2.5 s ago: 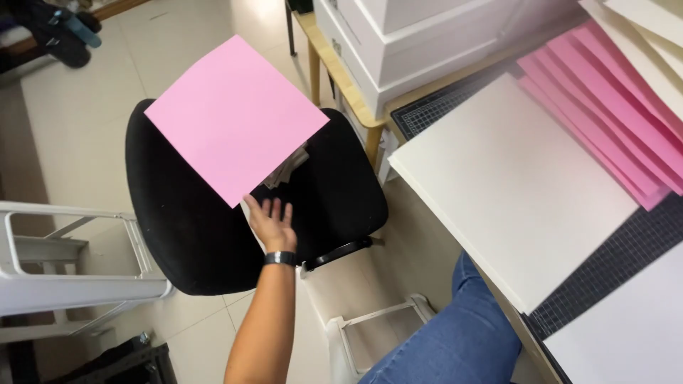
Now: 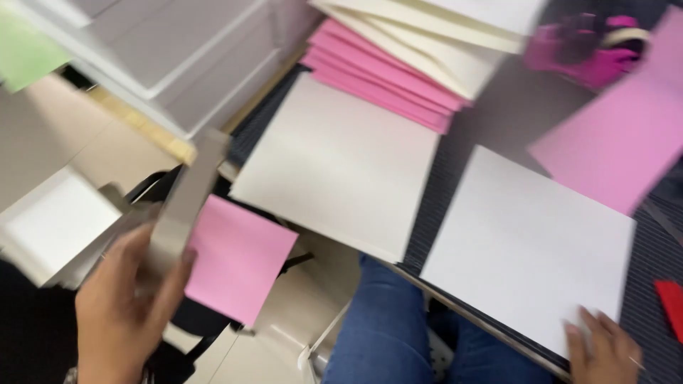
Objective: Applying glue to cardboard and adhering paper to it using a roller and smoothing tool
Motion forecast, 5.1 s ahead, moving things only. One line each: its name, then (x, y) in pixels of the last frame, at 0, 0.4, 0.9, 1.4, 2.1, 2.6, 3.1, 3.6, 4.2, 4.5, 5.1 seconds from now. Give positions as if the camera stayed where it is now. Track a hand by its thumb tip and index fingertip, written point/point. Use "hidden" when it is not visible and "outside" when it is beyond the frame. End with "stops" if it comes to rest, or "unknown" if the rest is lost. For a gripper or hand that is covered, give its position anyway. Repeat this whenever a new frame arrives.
shallow square cardboard box: (184, 208) (543, 267) (542, 265) (551, 263) stops
yellow-handled glue roller: hidden outside outside outside outside outside outside outside outside outside (621, 272)
left hand: (188, 252)/(163, 226) (511, 219)/(512, 206) (525, 306)/(507, 227) (525, 307)/(521, 239) (527, 304)/(523, 237) (520, 303)/(515, 234) (520, 303)/(513, 234) (520, 302)/(511, 233) (524, 303)/(512, 236) (528, 305)/(509, 233) (525, 306)/(507, 232)

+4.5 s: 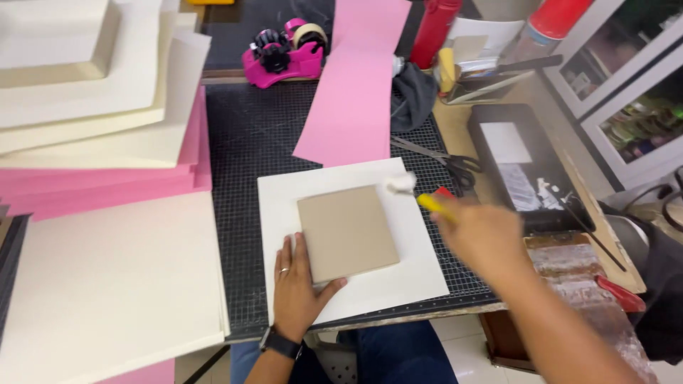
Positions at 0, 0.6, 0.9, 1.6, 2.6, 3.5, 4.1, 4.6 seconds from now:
yellow-handled glue roller: (424, 199) (378, 212) (391, 237) (387, 259) (345, 258) (307, 220) (311, 264) (380, 257)
left hand: (346, 281)/(296, 235) (346, 283)/(297, 234) (346, 283)/(298, 234) (343, 282)/(295, 232) (342, 284)/(289, 233) (340, 285)/(283, 234) (337, 287)/(275, 235) (337, 282)/(278, 237)
right hand: (440, 208)/(442, 192) (395, 231)/(394, 221) (409, 254)/(406, 250) (403, 257)/(401, 254) (360, 257)/(366, 255) (333, 237)/(343, 239) (333, 264)/(339, 268) (411, 268)/(395, 249)

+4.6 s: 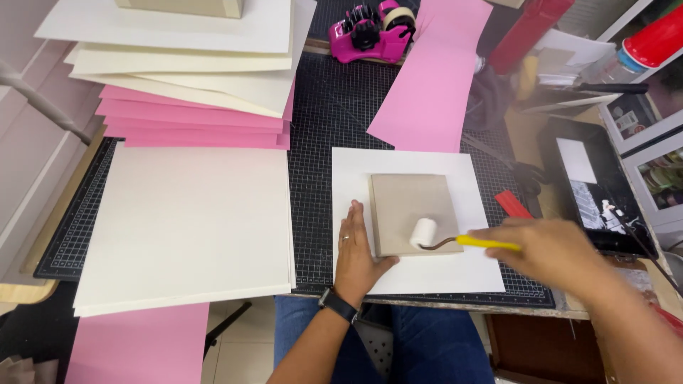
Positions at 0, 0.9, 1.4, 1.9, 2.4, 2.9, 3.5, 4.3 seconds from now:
yellow-handled glue roller: (461, 240) (431, 243) (440, 242) (477, 240) (503, 246) (508, 249) (490, 182) (428, 169)
left hand: (397, 259)/(353, 206) (353, 228)/(339, 199) (353, 230)/(340, 201) (359, 232)/(346, 200) (367, 235)/(352, 201) (402, 278)/(363, 206) (401, 260)/(365, 203) (404, 258)/(369, 203)
right hand: (486, 256)/(469, 237) (461, 247)/(444, 241) (472, 248)/(449, 239) (502, 250)/(477, 236) (528, 258)/(503, 238) (524, 270)/(510, 245) (507, 186)/(496, 174) (451, 172)/(434, 162)

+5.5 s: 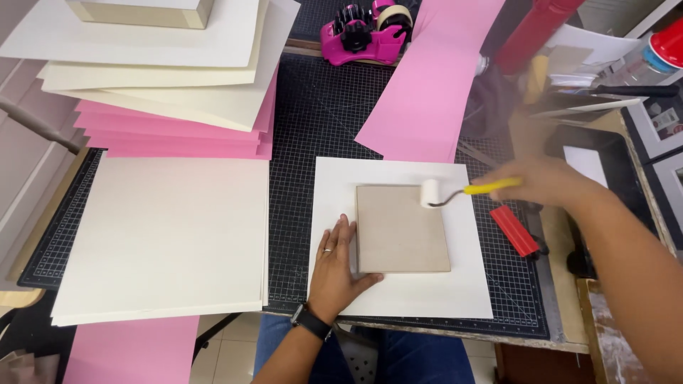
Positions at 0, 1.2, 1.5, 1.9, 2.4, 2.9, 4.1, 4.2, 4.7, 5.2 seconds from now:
yellow-handled glue roller: (467, 190) (432, 215) (419, 230) (402, 236) (375, 218) (371, 236) (442, 259) (413, 260) (424, 247) (401, 190)
left hand: (381, 278)/(343, 218) (379, 278)/(342, 216) (380, 278)/(343, 216) (379, 278)/(341, 215) (375, 279)/(335, 215) (369, 294)/(324, 213) (312, 256)/(312, 212) (311, 255)/(314, 212) (317, 254)/(317, 212) (319, 255)/(318, 213)
right hand: (479, 195)/(466, 181) (441, 240)/(445, 222) (432, 264)/(434, 248) (412, 260)/(417, 252) (386, 244)/(393, 234) (384, 255)/(391, 248) (480, 272)/(458, 256) (455, 266)/(439, 256) (459, 256)/(443, 245) (433, 191)/(419, 180)

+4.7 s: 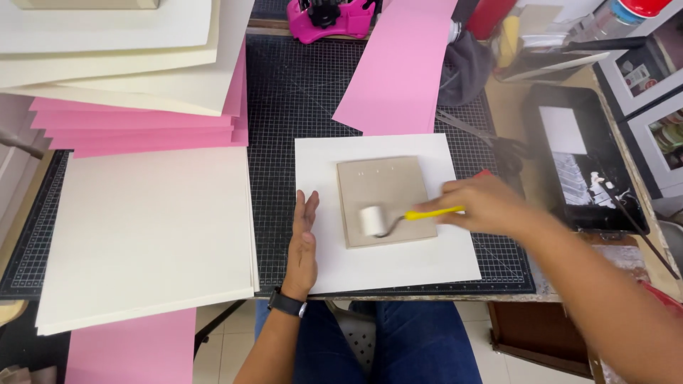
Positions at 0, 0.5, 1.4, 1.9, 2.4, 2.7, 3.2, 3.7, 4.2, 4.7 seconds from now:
shallow square cardboard box: (386, 201) (386, 201) (386, 201) (386, 201) (392, 206) (405, 185) (386, 203) stops
yellow-handled glue roller: (409, 215) (382, 160) (617, 179) (587, 213) stops
left hand: (301, 232)/(299, 191) (304, 232)/(300, 192) (318, 235)/(310, 193) (326, 220)/(323, 198) (329, 231)/(338, 205) (341, 222)/(341, 190) (347, 214)/(340, 200) stops
right hand: (444, 220)/(427, 211) (414, 159)/(399, 149) (607, 195)/(617, 180) (490, 205)/(489, 195) (442, 221)/(438, 199) (458, 193)/(461, 187) (427, 206)/(431, 197) (422, 208)/(427, 199) (421, 205)/(427, 197) (425, 201)/(426, 195)

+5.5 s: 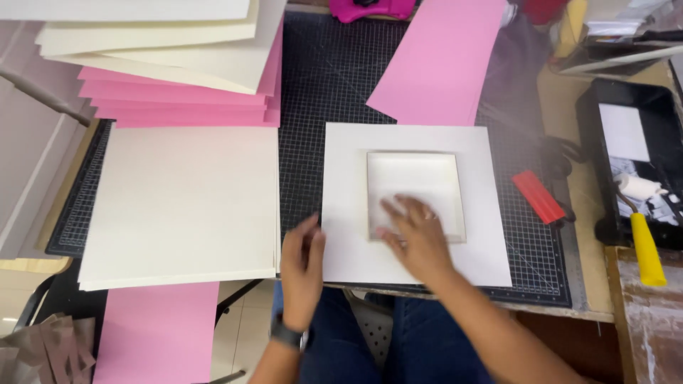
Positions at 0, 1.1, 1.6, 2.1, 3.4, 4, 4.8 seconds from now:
shallow square cardboard box: (415, 196) (446, 161) hidden hidden hidden hidden hidden
white paper sheet: (412, 204) (402, 236) (397, 208) stops
red plastic squeegee: (538, 197) (538, 197) (538, 197) (483, 201) (386, 141) (352, 154) (332, 240)
left hand: (322, 233)/(319, 218) (408, 281)/(415, 258) (440, 230)/(435, 193) (419, 193)/(409, 162) (352, 202)/(344, 176) (334, 199)/(331, 176) unknown
right hand: (391, 219)/(392, 196) (452, 270)/(440, 262) (530, 199)/(542, 188) (497, 208)/(497, 197) (400, 158)/(407, 143) (367, 175)/(361, 167) (357, 236)/(345, 225)

